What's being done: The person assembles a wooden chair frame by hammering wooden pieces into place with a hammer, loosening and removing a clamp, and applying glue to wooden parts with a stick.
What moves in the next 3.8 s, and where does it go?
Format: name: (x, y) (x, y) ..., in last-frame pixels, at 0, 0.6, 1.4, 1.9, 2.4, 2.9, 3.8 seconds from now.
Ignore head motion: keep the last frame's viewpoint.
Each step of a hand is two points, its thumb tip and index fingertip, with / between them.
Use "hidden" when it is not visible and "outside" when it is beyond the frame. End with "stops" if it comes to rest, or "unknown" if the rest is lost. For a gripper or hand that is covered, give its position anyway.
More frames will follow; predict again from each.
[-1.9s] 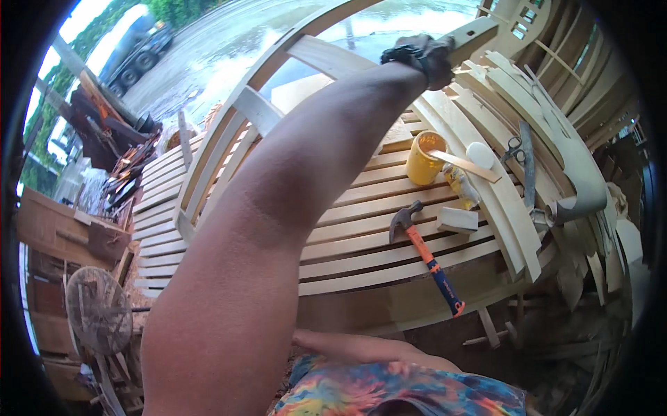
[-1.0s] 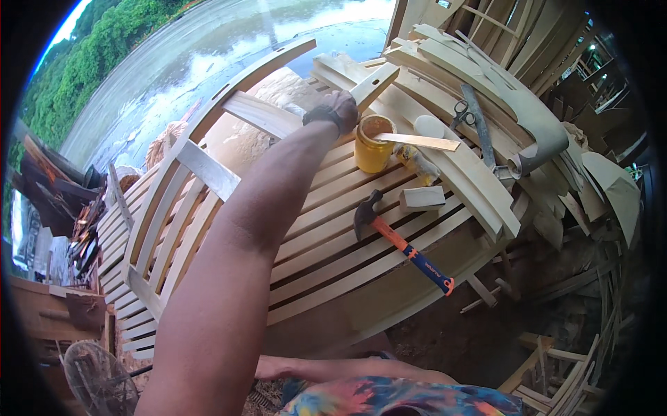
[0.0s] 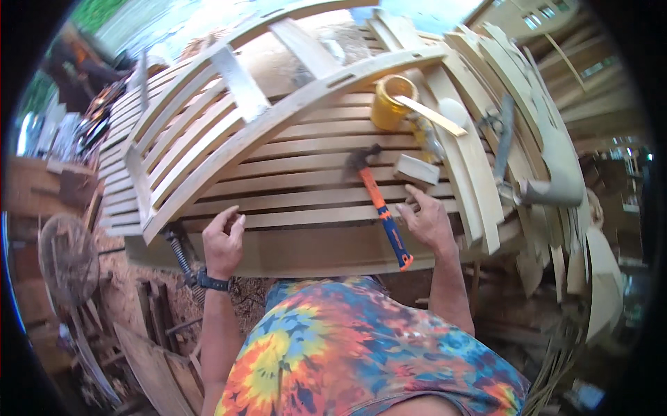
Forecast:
left hand: (241, 214)/(236, 204) (217, 218)/(212, 206) (227, 181)/(226, 171) (255, 159)/(252, 144) (274, 181)/(275, 167) (286, 167)/(286, 153) (263, 180)/(259, 171)
right hand: (401, 205)/(410, 186) (349, 40)/(349, 35) (380, 36)/(384, 36) (367, 53)/(367, 51) (357, 43)/(357, 41) (345, 24)/(336, 33) (347, 48)/(342, 52)

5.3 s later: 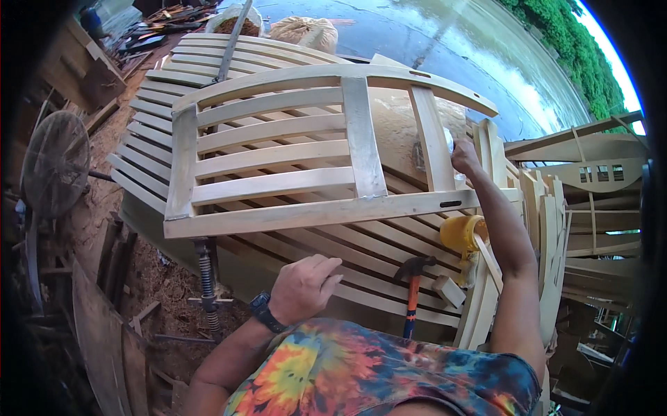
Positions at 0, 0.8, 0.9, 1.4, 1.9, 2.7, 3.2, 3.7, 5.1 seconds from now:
claw hammer with orange and navy handle: (413, 296) (413, 296) (413, 296) (414, 296) (422, 298) (217, 262) (213, 251) (218, 259) (227, 247)
small metal nail: hidden (456, 190) (406, 275) (262, 242) (170, 212) (189, 211) (189, 213) hidden hidden
left hand: (338, 275)/(339, 261) (379, 263)/(385, 243) (397, 272)/(402, 247) (253, 273)/(253, 267) (170, 212)/(172, 208) (186, 209)/(185, 205) (188, 211)/(186, 207) (190, 212)/(187, 209) (183, 223)/(203, 219)
right hand: (450, 149)/(451, 149) (474, 182)/(471, 183) (428, 255)/(423, 252) (405, 310)/(422, 291) (416, 308)/(422, 301) (229, 299)/(238, 293) (225, 278)/(240, 275) (220, 275)/(242, 274) (232, 267)/(251, 272)

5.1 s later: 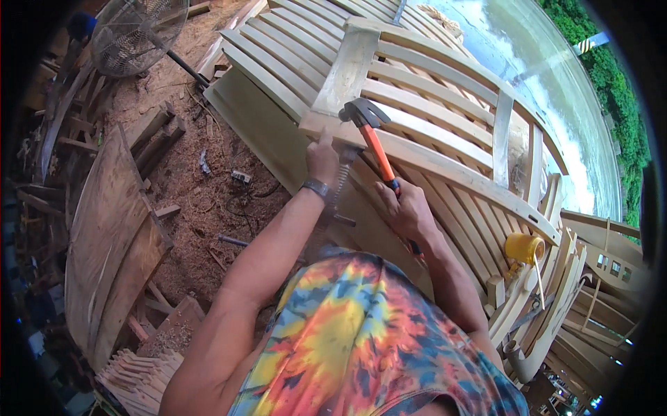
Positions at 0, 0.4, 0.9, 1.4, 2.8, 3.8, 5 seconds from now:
claw hammer with orange and navy handle: (384, 166) (387, 165) (387, 170) (432, 270) (456, 312) (449, 306) (443, 313)
left hand: (325, 124)/(342, 132) (327, 124)/(341, 133) (327, 123)/(342, 130) (405, 164)/(398, 144) (533, 178)/(529, 174) (528, 170)/(526, 164) (464, 252)/(457, 254)
right hand: (379, 187)/(392, 201) (385, 187)/(389, 196) (382, 185)/(386, 191) (422, 277)/(423, 282) (454, 317)/(449, 318) (449, 310)/(445, 306) (436, 320)/(437, 320)

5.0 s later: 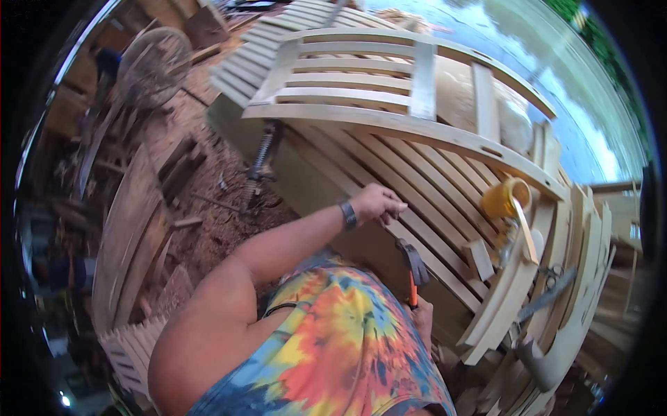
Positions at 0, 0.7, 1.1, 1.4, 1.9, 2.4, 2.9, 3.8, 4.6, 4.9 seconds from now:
claw hammer with orange and navy handle: (413, 290) (393, 275) (349, 184) (294, 124) (245, 96) (242, 92) (241, 90) (229, 79) (217, 71) (222, 68)
small metal nail: (401, 209) (311, 199) (245, 108) (259, 108) (261, 107) (261, 109) (261, 107) (265, 108) (268, 108) hidden
left hand: (406, 203)/(401, 208) (309, 175)/(311, 174) (244, 101)/(245, 100) (257, 105)/(260, 106) (259, 104)/(260, 105) (260, 105)/(259, 104) (260, 106)/(260, 107) (264, 105)/(262, 106) (267, 106)/(251, 112) (264, 107)/(254, 111)
right hand: (403, 298)/(407, 300) (375, 283)/(384, 292) (331, 208)/(341, 213) (285, 146)/(294, 146) (253, 107)/(242, 85) (251, 97)/(238, 86) (252, 97)/(239, 85) (240, 88)/(224, 79) (230, 78)/(213, 68) (233, 75)/(217, 64)

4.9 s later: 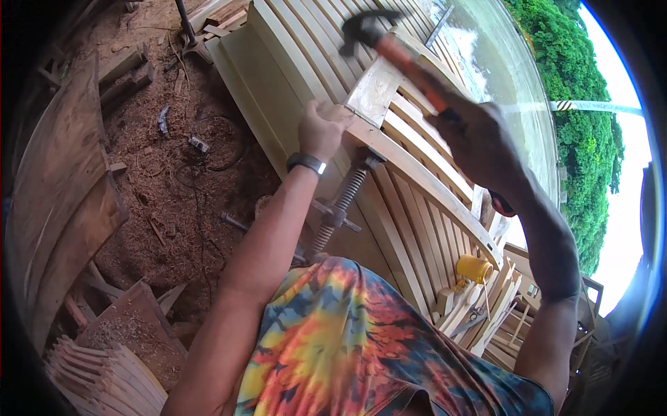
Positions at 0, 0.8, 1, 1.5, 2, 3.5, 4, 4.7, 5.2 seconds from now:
claw hammer with orange and navy handle: (427, 88) (430, 84) (408, 134) (430, 103) (413, 144) (416, 279) (410, 280) stops
left hand: (348, 111)/(321, 98) (334, 102)/(332, 121) (335, 101)/(331, 121) (335, 103)/(330, 122) (335, 100)/(331, 121) (509, 233)/(515, 233) (478, 208)/(480, 200) (487, 206)/(485, 202) (480, 203)/(478, 199)
right hand: (438, 121)/(427, 74) (433, 128)/(427, 78) (419, 144)/(404, 100) (433, 139)/(428, 91) (424, 157)/(417, 111) (413, 292)/(410, 289) (409, 293)/(406, 290) stops

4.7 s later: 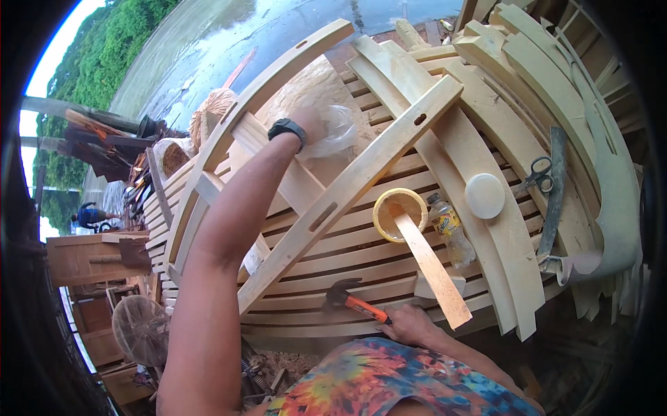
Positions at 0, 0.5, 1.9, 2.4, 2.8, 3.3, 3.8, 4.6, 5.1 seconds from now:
claw hammer with orange and navy handle: (372, 311) (376, 305) (381, 311) (225, 309) (174, 294) (158, 279) (142, 277) stops
small metal nail: hidden hidden (210, 241) (171, 285) (165, 264) (168, 261) (170, 258) (170, 258) (169, 252)
left hand: (321, 126)/(318, 125) (326, 127)/(327, 125) (199, 240)/(203, 240) (168, 286)/(169, 283) (161, 262)/(162, 261) (163, 260)/(165, 258) (166, 258)/(167, 256) stops
right hand: (379, 326)/(389, 313) (383, 325)/(390, 312) (379, 329)/(390, 324) (235, 334)/(236, 318) (188, 318)/(192, 312) (169, 294)/(166, 281) (152, 282)/(144, 274) stops

